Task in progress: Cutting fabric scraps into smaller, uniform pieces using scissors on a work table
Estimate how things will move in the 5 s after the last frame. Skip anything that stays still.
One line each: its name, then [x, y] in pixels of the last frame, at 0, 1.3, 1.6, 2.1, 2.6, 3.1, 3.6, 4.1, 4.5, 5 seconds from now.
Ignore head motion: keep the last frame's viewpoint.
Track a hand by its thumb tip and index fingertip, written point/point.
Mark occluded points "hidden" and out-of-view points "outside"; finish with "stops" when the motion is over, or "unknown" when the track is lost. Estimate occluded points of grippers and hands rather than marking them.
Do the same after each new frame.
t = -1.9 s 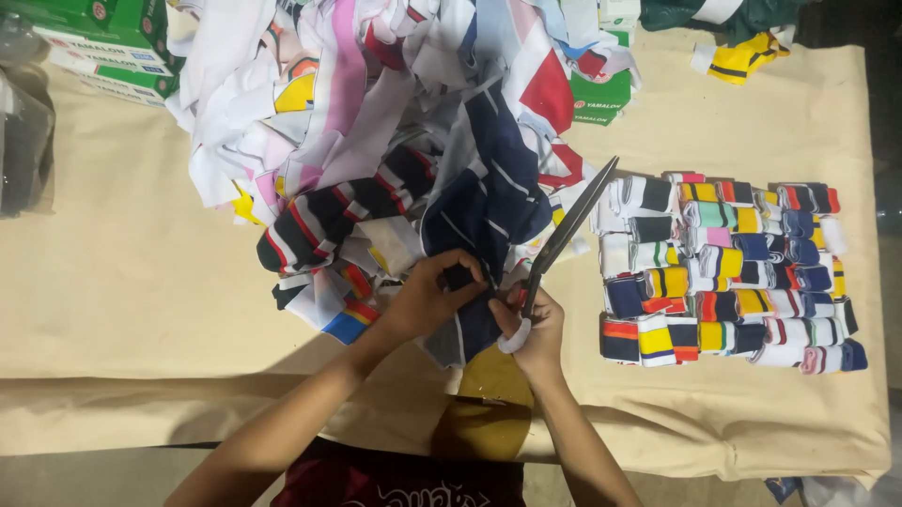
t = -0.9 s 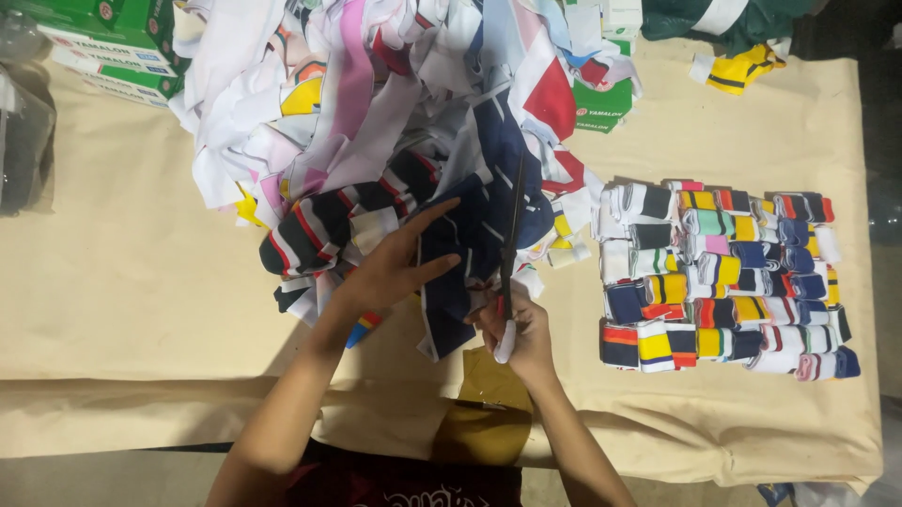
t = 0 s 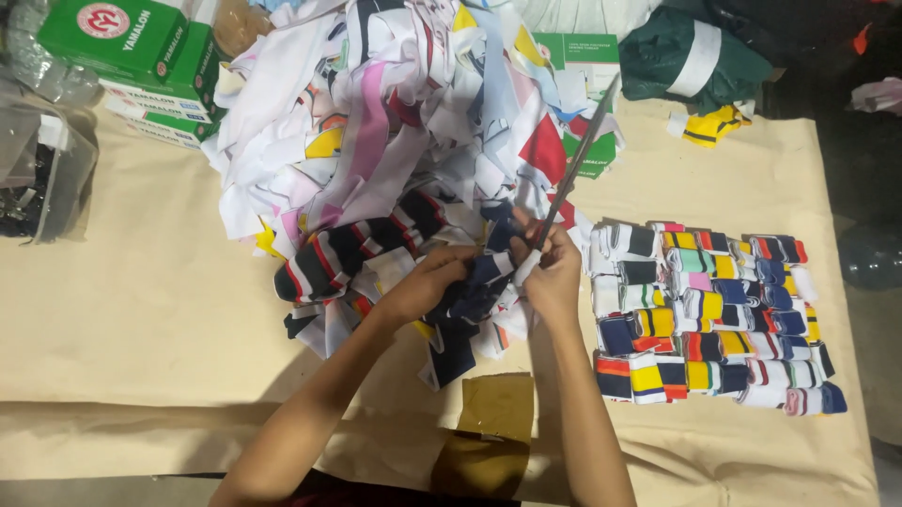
large scissors with red handles and white wrapping: [561, 193] [574, 245] [560, 244] [553, 235] [607, 240] [518, 313] [478, 346] [476, 326] stops
navy fabric with thin white stripes: [481, 279] [476, 230] [475, 234] [468, 230] [478, 234] stops
left hand: [469, 265]/[490, 267] [444, 301]/[404, 301] [445, 294]/[433, 294] [387, 277]/[380, 261] [441, 280]/[447, 257] [452, 285]/[459, 285] [453, 243]/[462, 207] [455, 270]/[451, 222] [462, 285]/[459, 229] [460, 282]/[450, 224]
right hand: [510, 234]/[525, 238] [522, 276]/[537, 295] [515, 273]/[531, 287] [508, 267]/[523, 277] [562, 270]/[581, 284] [489, 352]/[499, 375] [473, 401]/[469, 414] [476, 387]/[487, 404] [477, 388]/[475, 397] [471, 372]/[473, 380]

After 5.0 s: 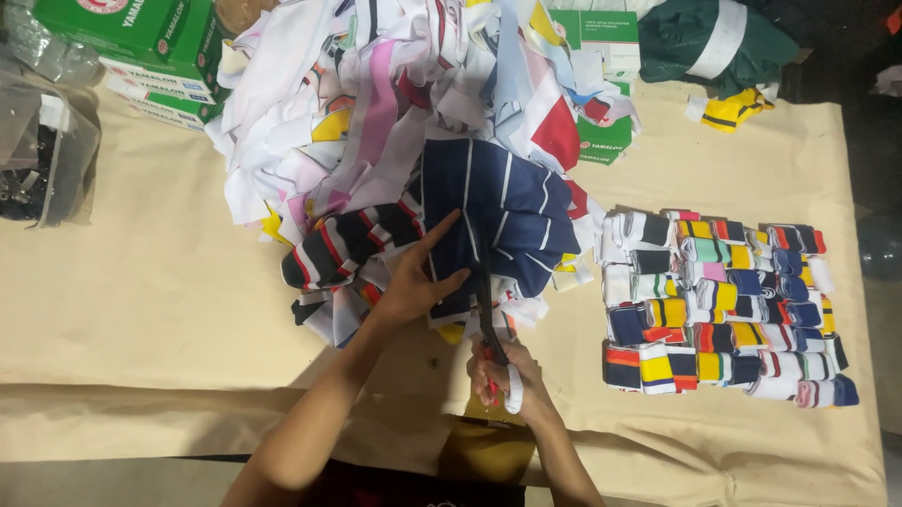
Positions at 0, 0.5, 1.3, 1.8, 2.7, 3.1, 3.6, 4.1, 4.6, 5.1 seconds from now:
left hand: [467, 271]/[458, 211] [463, 264]/[465, 255] [462, 270]/[452, 225] [466, 276]/[466, 228] [462, 281]/[460, 231] [465, 279]/[461, 222] [465, 284]/[460, 226] [462, 283]/[458, 222] [463, 283]/[458, 220] [460, 284]/[455, 227]
right hand: [477, 362]/[479, 369] [475, 365]/[482, 372] [477, 364]/[473, 377] stops

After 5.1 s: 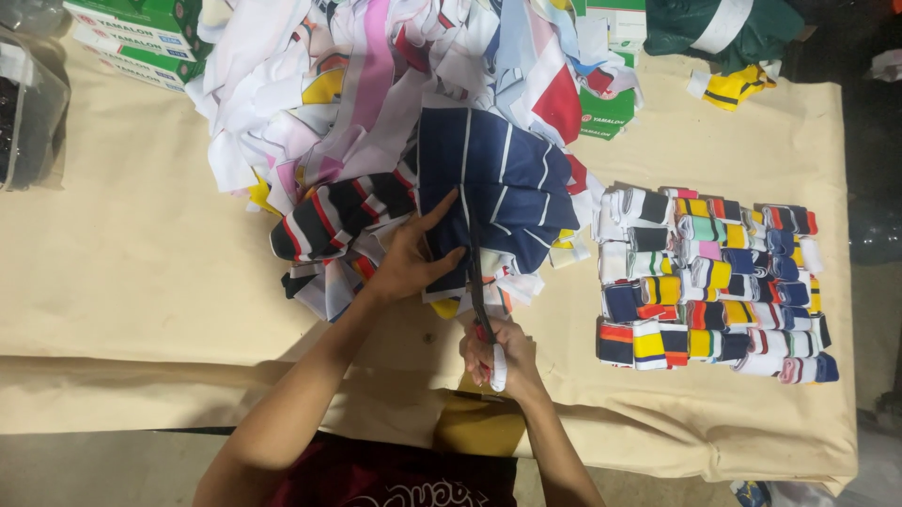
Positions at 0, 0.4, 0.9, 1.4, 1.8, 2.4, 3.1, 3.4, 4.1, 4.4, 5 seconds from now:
left hand: [459, 256]/[454, 197] [461, 256]/[457, 192] [463, 254]/[458, 192] [462, 255]/[459, 190] [454, 233]/[457, 192] [457, 237]/[454, 186] [457, 234]/[456, 185] [455, 230]/[454, 216] [458, 233]/[454, 187] stops

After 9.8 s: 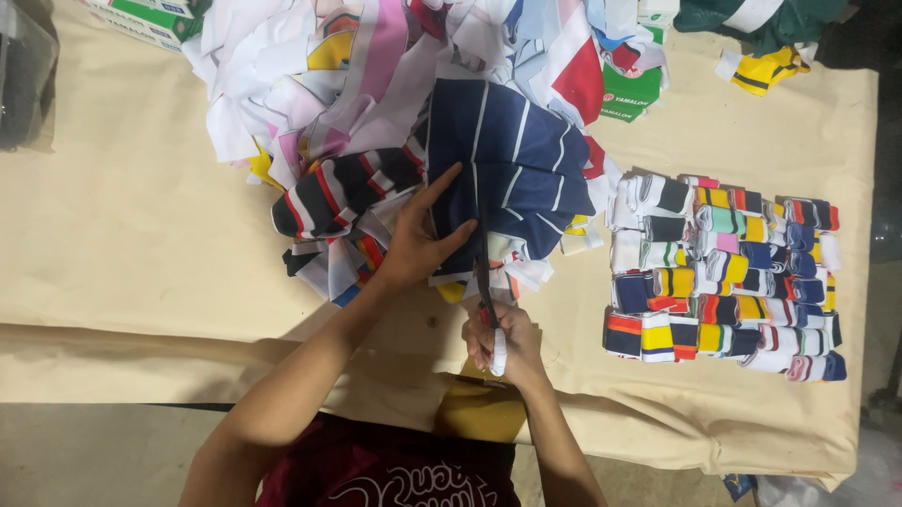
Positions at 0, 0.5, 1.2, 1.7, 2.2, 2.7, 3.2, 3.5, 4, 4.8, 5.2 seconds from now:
left hand: [470, 225]/[457, 163] [471, 222]/[459, 160] [471, 221]/[460, 161] [470, 214]/[467, 177] [471, 218]/[467, 174] [474, 220]/[473, 188] stops

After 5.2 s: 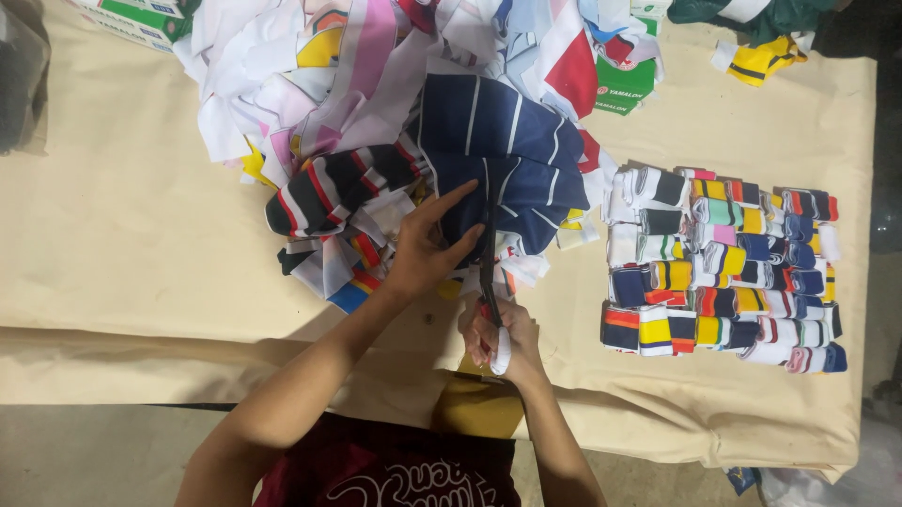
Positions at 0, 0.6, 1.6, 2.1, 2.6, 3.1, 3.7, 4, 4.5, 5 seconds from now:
left hand: [473, 233]/[469, 188] [472, 232]/[468, 187] [478, 234]/[472, 176] [479, 232]/[472, 174] [480, 232]/[473, 173] [467, 211]/[457, 161] [476, 222]/[466, 169] stops

